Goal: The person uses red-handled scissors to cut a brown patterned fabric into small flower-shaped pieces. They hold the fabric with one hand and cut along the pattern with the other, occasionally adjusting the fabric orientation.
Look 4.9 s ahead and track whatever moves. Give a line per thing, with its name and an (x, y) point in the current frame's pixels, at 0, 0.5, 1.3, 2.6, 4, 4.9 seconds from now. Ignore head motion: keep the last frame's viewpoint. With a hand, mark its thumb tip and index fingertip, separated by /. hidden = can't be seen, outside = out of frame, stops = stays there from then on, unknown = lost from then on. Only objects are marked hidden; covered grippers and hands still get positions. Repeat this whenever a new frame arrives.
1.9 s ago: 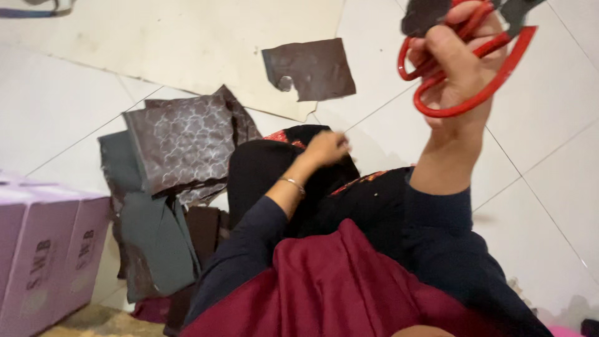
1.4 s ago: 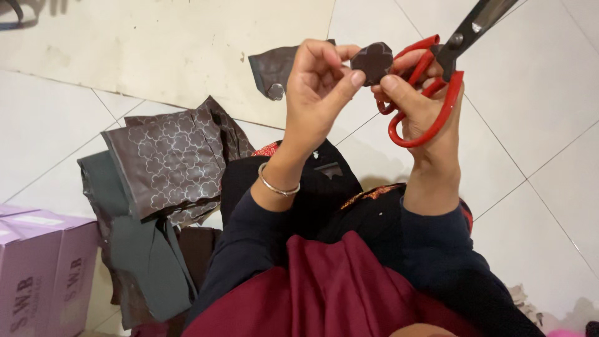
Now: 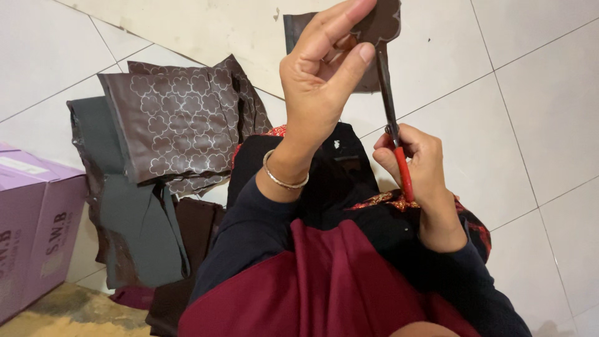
small brown fabric piece with flower outline: (378, 21) (384, 25) (390, 25) (393, 24) (393, 28) (390, 30)
left hand: (368, 52)/(363, 11) (376, 55)/(367, 20) (381, 57)/(368, 22) (389, 59)/(371, 22) (387, 64)/(369, 29) (386, 66)/(369, 28)
right hand: (372, 150)/(381, 147) (371, 149)/(377, 153) (370, 147)/(377, 155) (375, 144)/(379, 151) (372, 148)/(378, 154) (375, 151)/(388, 158)

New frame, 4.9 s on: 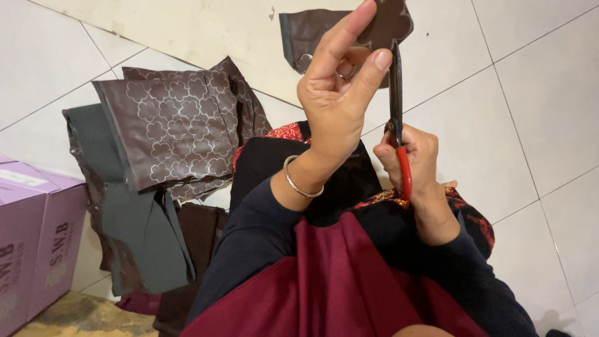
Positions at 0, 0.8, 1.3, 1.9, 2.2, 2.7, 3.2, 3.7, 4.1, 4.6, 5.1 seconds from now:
red-handled scissors: (396, 128) (448, 132) (438, 141) (440, 147) (442, 147) (443, 151) (440, 147) stops
small brown fabric piece with flower outline: (387, 22) (385, 31) (403, 47) (408, 59) (415, 59) (420, 55) (420, 48) (417, 46) (412, 43) (411, 44) (418, 47)
left hand: (384, 60)/(365, 22) (386, 63)/(372, 17) (389, 78)/(393, 35) (381, 92)/(402, 51) (389, 86)/(401, 71) (392, 86)/(403, 54) (394, 84)/(402, 49) (390, 75)/(398, 44) (391, 71)/(391, 43) (390, 77)/(394, 42) (397, 80)/(399, 44)
right hand: (375, 145)/(387, 152) (431, 161)/(436, 152) (417, 172)/(433, 157) (418, 177)/(436, 158) (421, 178)/(437, 160) (423, 182)/(434, 167) (420, 177)/(430, 164) (416, 178)/(423, 162) (418, 175)/(427, 159) (413, 176)/(427, 158) (416, 174)/(432, 158)

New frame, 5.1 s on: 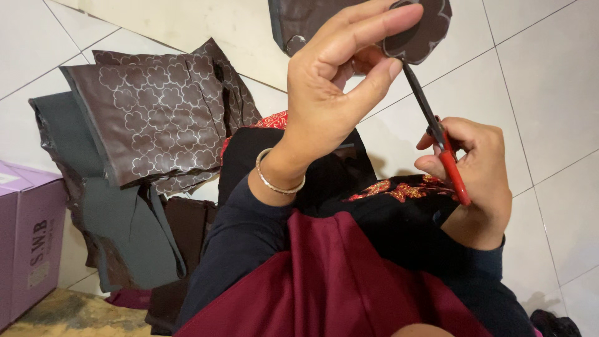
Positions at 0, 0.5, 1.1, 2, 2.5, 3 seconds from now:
left hand: (395, 65)/(398, 24) (395, 73)/(400, 18) (394, 64)/(401, 27) (391, 56)/(401, 24) stops
right hand: (411, 165)/(428, 147) (414, 165)/(435, 151) (417, 163)/(451, 157) (413, 159)/(452, 155) (415, 159)/(442, 154) (413, 160)/(443, 158)

